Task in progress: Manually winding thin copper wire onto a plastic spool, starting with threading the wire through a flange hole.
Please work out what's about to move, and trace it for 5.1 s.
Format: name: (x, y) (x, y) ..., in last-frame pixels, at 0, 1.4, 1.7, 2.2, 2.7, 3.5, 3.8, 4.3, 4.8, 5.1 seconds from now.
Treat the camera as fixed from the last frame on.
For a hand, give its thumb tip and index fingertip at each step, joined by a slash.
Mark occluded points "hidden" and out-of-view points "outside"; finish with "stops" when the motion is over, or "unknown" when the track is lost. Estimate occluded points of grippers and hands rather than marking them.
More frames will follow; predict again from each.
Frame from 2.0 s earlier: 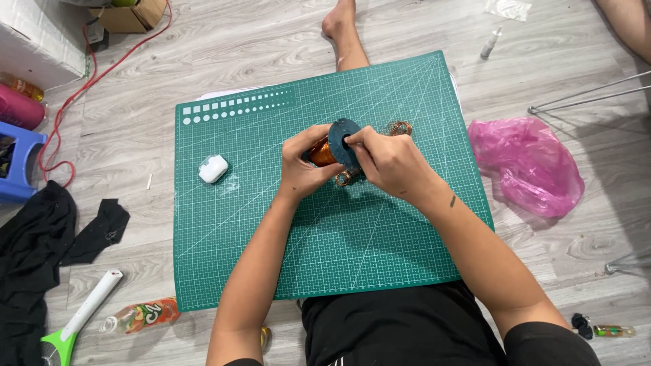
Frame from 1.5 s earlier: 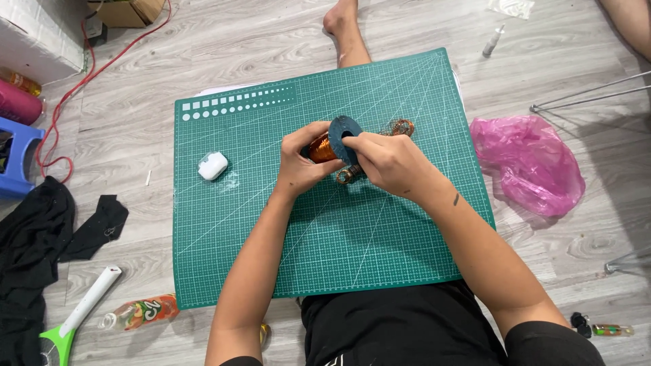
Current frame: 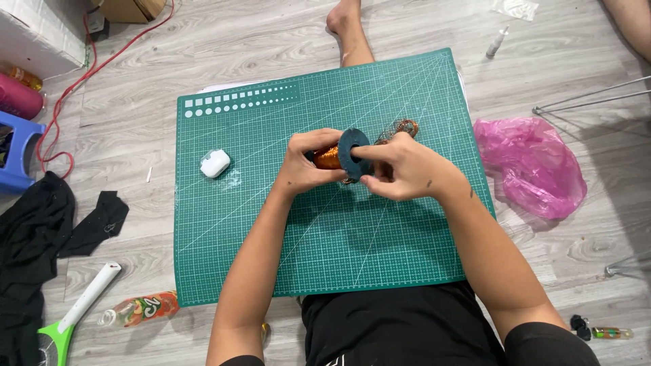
plastic spool of copper wire: (332, 157) (341, 166) (316, 147) (307, 137) stops
spindle wound with copper wire: (382, 145) (382, 145) (382, 145) (382, 145) (382, 145) (382, 145) (379, 152) (376, 152) (375, 156) (370, 158)
small tight copper wire ring: (346, 181) (346, 181) (346, 181) (346, 181) (346, 181) (346, 181) (346, 181) (343, 175) (343, 174) (337, 167)
left hand: (353, 178)/(352, 138) (356, 186)/(361, 152) (335, 164)/(335, 127) (314, 154)/(314, 109) (319, 152)/(306, 104) (356, 150)/(379, 140) (349, 142)/(354, 144) (343, 177)/(348, 161) (339, 183)/(338, 168) (332, 175)/(329, 163)
right hand: (368, 176)/(350, 159) (345, 155)/(334, 123) (360, 134)/(356, 107) (372, 121)/(368, 107) (402, 106)/(392, 98) (396, 146)/(376, 128) (390, 155)/(373, 133) (398, 152)/(386, 130) (368, 179)/(355, 141) (366, 179)/(356, 152)

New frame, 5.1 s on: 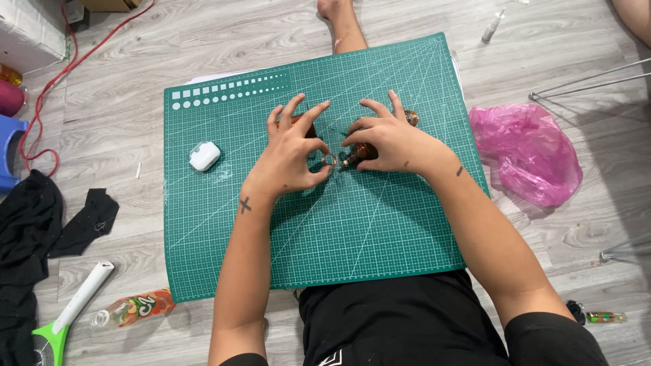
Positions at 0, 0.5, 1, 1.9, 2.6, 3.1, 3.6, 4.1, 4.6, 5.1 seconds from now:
plastic spool of copper wire: (294, 124) (294, 124) (294, 124) (294, 124) (289, 98) (289, 126) stops
spindle wound with copper wire: (364, 150) (364, 152) (368, 145) (377, 140) (369, 140) (367, 144) (368, 147) (377, 141) (367, 135) (365, 139)
small tight copper wire ring: (331, 161) (328, 149) (220, 89) (221, 129) stops
loose tangled copper wire coil: (411, 118) (411, 119) hidden hidden hidden hidden (402, 122) (404, 116) (399, 100) (389, 100)
left hand: (326, 169)/(323, 157) (327, 159)/(328, 145) (223, 97)/(217, 88) (363, 154)/(366, 130) (299, 120)/(289, 82) (297, 148)/(293, 103) (312, 137)/(290, 88) (379, 160)/(371, 112) (371, 144)/(368, 126) (364, 137)/(371, 121)
right hand: (361, 172)/(350, 144) (358, 176)/(352, 145) (353, 162)/(355, 135) (374, 167)/(365, 125) (362, 145)/(356, 137) (361, 137)/(361, 136) (401, 132)/(377, 112) (397, 138)/(385, 110) (400, 100)/(393, 81) (400, 99)/(391, 85)

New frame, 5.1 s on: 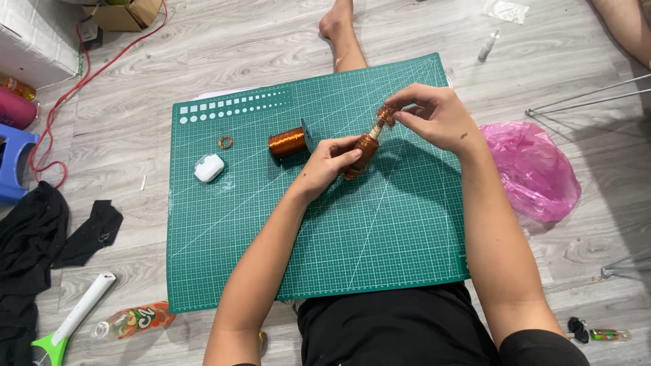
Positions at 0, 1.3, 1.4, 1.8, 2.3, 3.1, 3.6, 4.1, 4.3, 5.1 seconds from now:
spindle wound with copper wire: (362, 153) (293, 188) (286, 191) (279, 188) (262, 189) (237, 201) (230, 207) stops
loose tangled copper wire coil: (386, 115) (386, 124) (345, 182) (345, 182) (324, 228) (326, 200) (355, 169) (379, 151) (383, 149) (394, 139)
left hand: (362, 150)/(369, 134) (288, 187)/(302, 184) (283, 190)/(296, 188) (282, 193)/(284, 184) (266, 197)/(261, 183) (241, 216)/(244, 194) (319, 177)/(325, 140) (335, 179)/(340, 139) (327, 177)/(340, 154) (312, 170)/(327, 173)
right hand: (397, 114)/(388, 101) (398, 132)/(389, 105) (391, 132)/(382, 112) (350, 196)/(342, 178) (325, 254)/(322, 233) (333, 219)/(331, 194) (363, 185)/(346, 164) (379, 164)/(364, 143) (383, 160)/(368, 139) (397, 136)/(373, 135)

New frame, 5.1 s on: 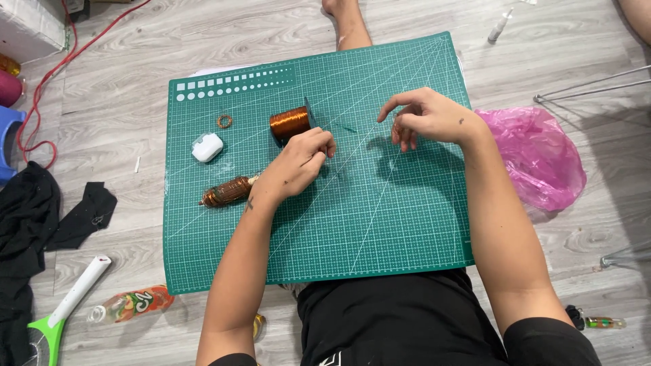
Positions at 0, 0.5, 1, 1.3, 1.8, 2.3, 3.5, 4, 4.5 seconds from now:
loose tangled copper wire coil: (400, 124) (395, 123) (390, 126) (393, 121) (394, 118) (398, 113) (399, 95) (389, 104) (368, 115)
left hand: (314, 155)/(330, 158) (335, 142)/(343, 134) (376, 141)/(380, 130) (372, 147)/(352, 155) (357, 134)/(359, 133) (350, 131)/(356, 125) (364, 142)/(359, 149) (367, 144)/(351, 157) (376, 136)/(360, 129)
right hand: (403, 120)/(378, 120) (400, 124)/(376, 123) (398, 117)/(374, 117) (402, 115)/(376, 117) (402, 111)/(374, 108) (407, 106)/(392, 119) (392, 92)/(390, 87) (377, 97)/(376, 96) (364, 107)/(359, 106)

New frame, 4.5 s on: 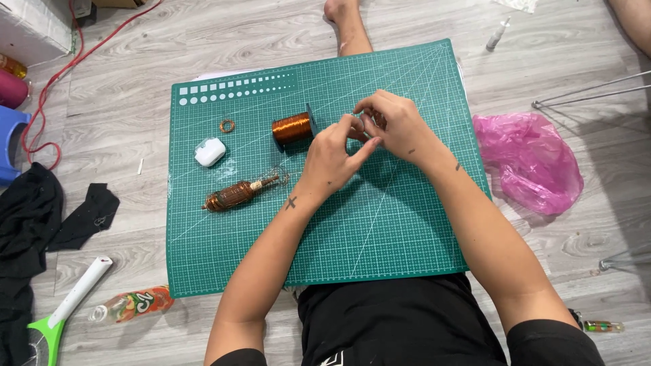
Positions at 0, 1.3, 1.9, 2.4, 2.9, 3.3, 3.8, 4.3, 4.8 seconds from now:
loose tangled copper wire coil: (368, 120) (362, 122) (359, 132) (362, 129) (361, 128) (359, 132) (352, 136) (347, 145) (349, 140)
left hand: (377, 140)/(361, 134) (353, 123)/(357, 118) (355, 126)/(359, 120) (353, 122)/(360, 123) (354, 126)/(359, 126) (353, 126)/(357, 126) (356, 128)/(354, 124) (354, 132)/(348, 132) (352, 130)/(348, 131)
right hand: (365, 111)/(360, 111) (363, 128)/(363, 120) (368, 131)/(362, 127) (384, 103)/(384, 104) (392, 92)/(391, 91) (390, 96)/(389, 94) (383, 119)/(374, 114) (375, 149)/(363, 135) (358, 143)/(356, 135)

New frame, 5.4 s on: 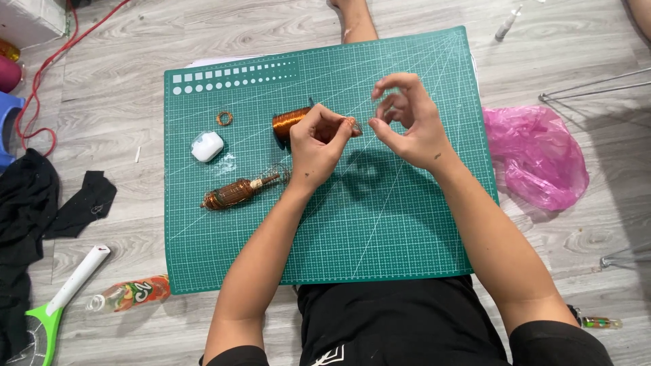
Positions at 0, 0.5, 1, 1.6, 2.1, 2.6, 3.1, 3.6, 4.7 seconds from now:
loose tangled copper wire coil: (352, 127) (349, 124) (348, 117) (347, 119) (348, 120) (348, 119) (349, 127) (357, 136) (382, 168)
left hand: (350, 120)/(349, 123) (343, 119)/(343, 123) (341, 114)/(341, 116) (344, 113)/(344, 116) (347, 114)/(345, 115) (348, 112)/(346, 114) (349, 121)/(347, 119) (351, 133)/(354, 131) (374, 146)/(366, 137)
right hand: (370, 118)/(379, 85) (354, 128)/(353, 123) (369, 114)/(370, 118) (361, 132)/(359, 133) (368, 118)/(360, 107) (400, 93)/(392, 91) (443, 67)/(440, 66) (454, 58)/(453, 60) (412, 84)/(411, 77)

